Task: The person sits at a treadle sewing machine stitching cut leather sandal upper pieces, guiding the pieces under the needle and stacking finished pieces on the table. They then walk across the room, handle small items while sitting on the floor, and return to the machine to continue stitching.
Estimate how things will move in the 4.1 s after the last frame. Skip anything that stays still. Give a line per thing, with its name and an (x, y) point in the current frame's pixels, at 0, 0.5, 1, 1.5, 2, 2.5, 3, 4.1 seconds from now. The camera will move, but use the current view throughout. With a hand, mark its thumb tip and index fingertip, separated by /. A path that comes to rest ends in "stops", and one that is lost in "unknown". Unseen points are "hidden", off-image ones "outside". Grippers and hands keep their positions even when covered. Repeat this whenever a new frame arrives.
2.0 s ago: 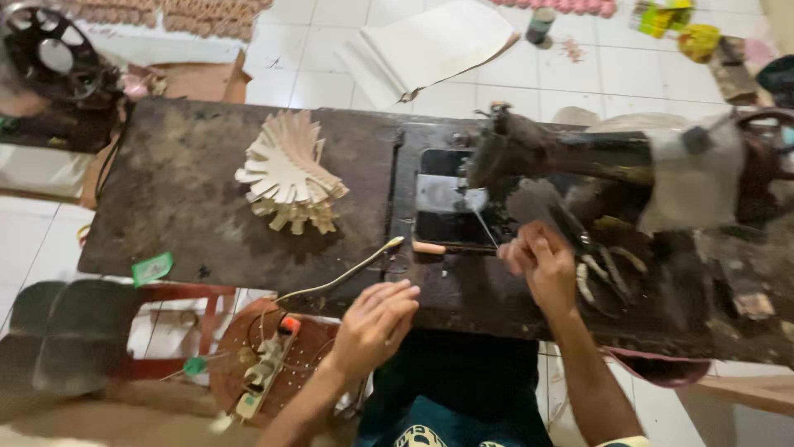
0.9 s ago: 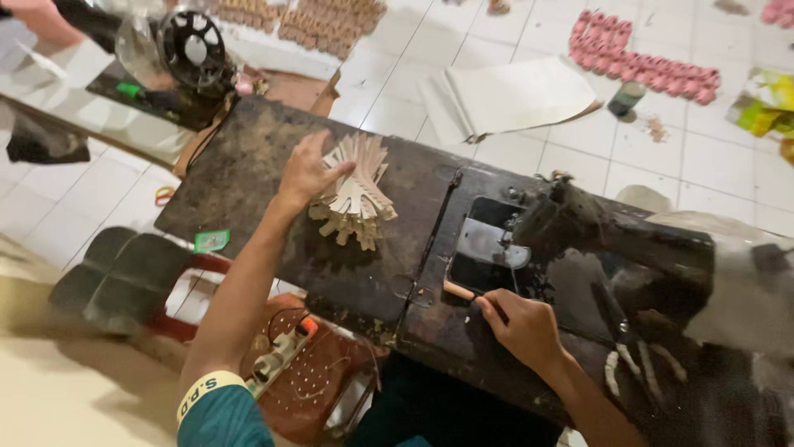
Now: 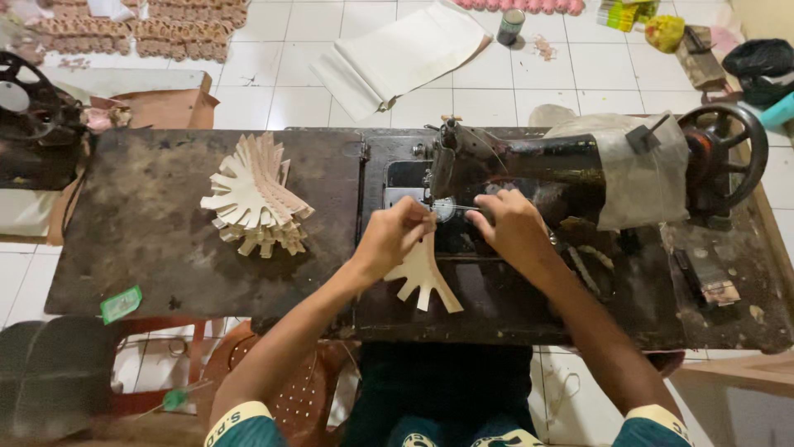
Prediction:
cream fringed leather sandal piece: (422, 267) (438, 255) (442, 251) (445, 253) (451, 248) (458, 246) (462, 239) (467, 227)
left hand: (430, 224)/(424, 212) (445, 233)/(436, 214) (449, 229)/(440, 211) (451, 228)/(444, 208) (449, 227)/(445, 210) (454, 228)/(452, 203) (457, 224)/(452, 204) (462, 216)/(461, 197)
right hand: (468, 213)/(478, 200) (479, 192)/(483, 193) (467, 175)/(465, 166) (476, 172)/(473, 152) (471, 192)/(479, 205) (471, 182)/(473, 170) (475, 163)/(472, 143) (474, 186)/(471, 177)

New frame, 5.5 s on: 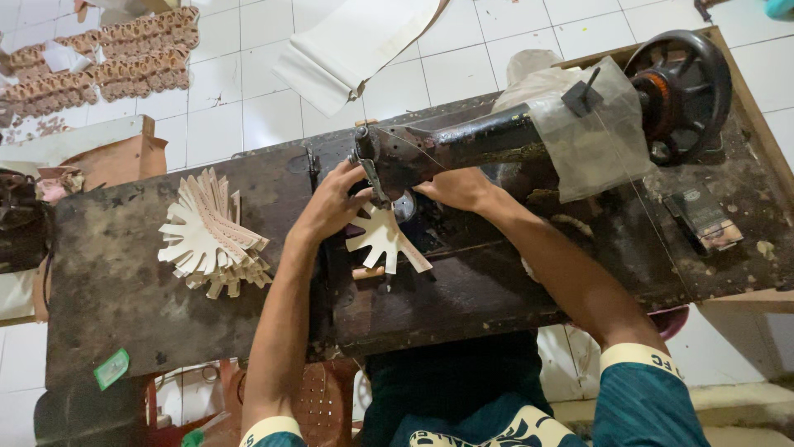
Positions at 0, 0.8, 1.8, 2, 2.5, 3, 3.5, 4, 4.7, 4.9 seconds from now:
cream fringed leather sandal piece: (387, 236) (392, 234) (392, 235) (393, 235) (396, 238) (393, 237) (388, 229) (382, 216) (379, 205) (374, 198)
left hand: (374, 195)/(382, 171) (374, 195)/(365, 187) (381, 198)/(389, 170) (376, 196)/(375, 169) (404, 249)/(390, 215) (403, 249)/(387, 218) (397, 247)/(378, 214) (394, 238)/(375, 194) (391, 233)/(376, 192) (386, 228)/(378, 190)
right hand: (414, 190)/(442, 200) (413, 176)/(407, 136) (423, 177)/(425, 167) (411, 173)/(406, 144) (437, 173)/(449, 175) (412, 228)/(398, 216) stops

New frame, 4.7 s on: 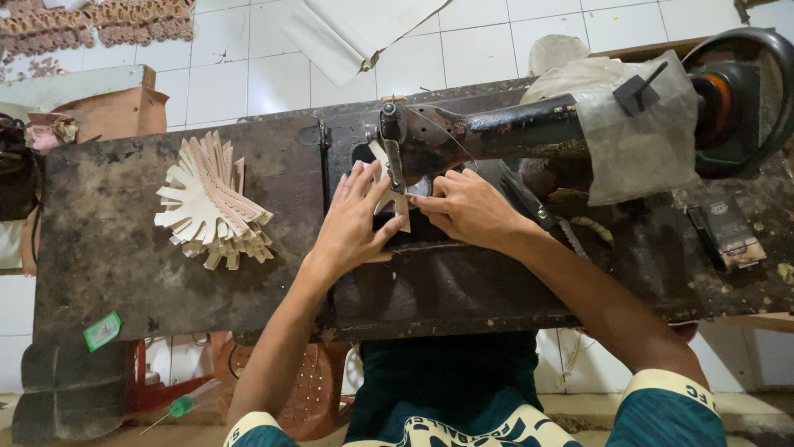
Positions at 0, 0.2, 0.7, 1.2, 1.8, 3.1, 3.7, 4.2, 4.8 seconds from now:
cream fringed leather sandal piece: (390, 189) (385, 181) (376, 156) (368, 132) (346, 167) (335, 191) (336, 204) (323, 246) (320, 256)
black sewing machine handwheel: (739, 104) (739, 104) (739, 104) (744, 89) (767, 88) (767, 88) (767, 88) (767, 88) (767, 80)
loose white thread: hidden hidden hidden hidden hidden hidden hidden (302, 214) (329, 220)
left hand: (399, 219)/(388, 174) (394, 214)/(390, 173) (395, 198)/(394, 163) (385, 174)/(389, 146) (349, 174)/(336, 163) (323, 195)/(313, 177) (325, 209)/(315, 190) (310, 250)/(296, 232) (311, 269)/(295, 250)
right hand: (426, 215)/(412, 203) (427, 217)/(413, 204) (427, 213)/(416, 201) (769, 57)/(785, 22) (758, 134)/(781, 138) (448, 256)/(451, 228) (434, 171)/(425, 146) (445, 72)/(406, 60) (754, 99)/(753, 97)

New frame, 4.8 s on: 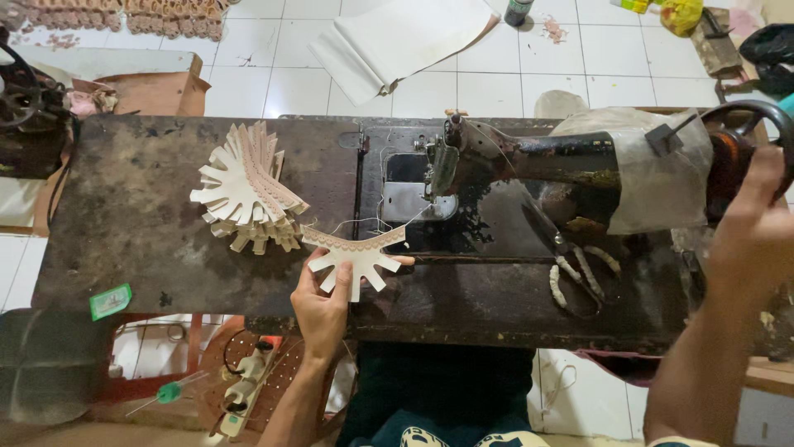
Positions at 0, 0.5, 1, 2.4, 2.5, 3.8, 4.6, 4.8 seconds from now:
cream fringed leather sandal piece: (354, 255) (330, 272) (320, 294) (315, 280) (316, 277) (383, 188) outside (77, 309)
large scissors with wrapped handles: (571, 257) (571, 257) (571, 257) (425, 312) (436, 319) (540, 268) stops
black sewing machine handwheel: (747, 155) (736, 159) (726, 164) stops
loose white thread: (366, 223) (348, 233) (341, 249) (370, 230) (368, 231) hidden (304, 301) (258, 274)
left hand: (346, 264)/(330, 246) (318, 282)/(305, 267) (306, 308)/(302, 294) (297, 294)/(287, 280) (295, 293)/(285, 279) (393, 242)/(396, 243) (60, 370)/(77, 352) (30, 375)/(43, 358)

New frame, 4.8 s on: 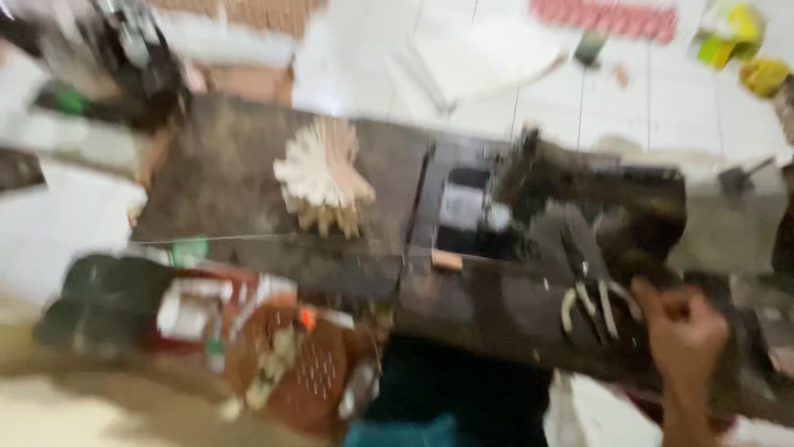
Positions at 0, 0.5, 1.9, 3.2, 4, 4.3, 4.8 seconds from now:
cream fringed leather sandal piece: (158, 249) (440, 258) (250, 194) stops
large scissors with wrapped handles: (586, 288) (586, 288) (592, 294) (601, 295) stops
loose white thread: (323, 242) (354, 266) (453, 305) (322, 247) (528, 398) hidden hidden
left hand: (122, 290)/(132, 278) (402, 309)/(405, 313) (424, 338)/(428, 335) (324, 262)/(329, 254) (522, 388)/(531, 380) (576, 421)/(582, 416) (606, 440)/(613, 424)
right hand: (625, 281)/(643, 300) (474, 267)/(456, 248) (583, 316)/(604, 292) (592, 306)/(615, 291) (541, 413)/(520, 412) outside outside

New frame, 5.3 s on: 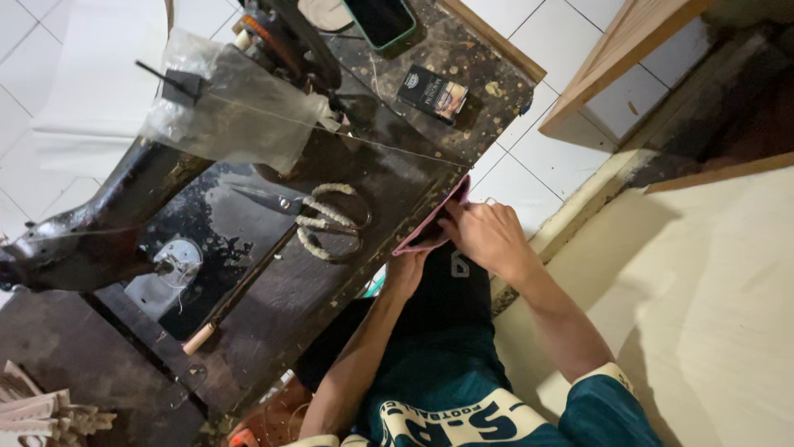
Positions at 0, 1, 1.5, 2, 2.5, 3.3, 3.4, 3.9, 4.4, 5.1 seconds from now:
pink fabric pouch: (434, 220) (428, 220) (432, 215) (414, 210) (419, 202) (412, 206) (421, 215) (424, 220) stops
left hand: (417, 232)/(425, 222) (409, 228)/(418, 218) (410, 247)/(423, 237) (362, 288)/(361, 272) (268, 326)/(243, 318) (407, 294)/(403, 283) (419, 268)/(419, 259) (395, 230)/(405, 227) (414, 233)/(408, 216) (417, 236)/(423, 232)
right hand: (445, 222)/(449, 214) (432, 237)/(428, 228) (405, 257)/(423, 240) (389, 226)/(388, 218) (389, 206)/(384, 198) (398, 205)/(389, 192) (402, 208)/(392, 195) (405, 289)/(403, 247) (444, 266)/(437, 237) (431, 263)/(432, 237)

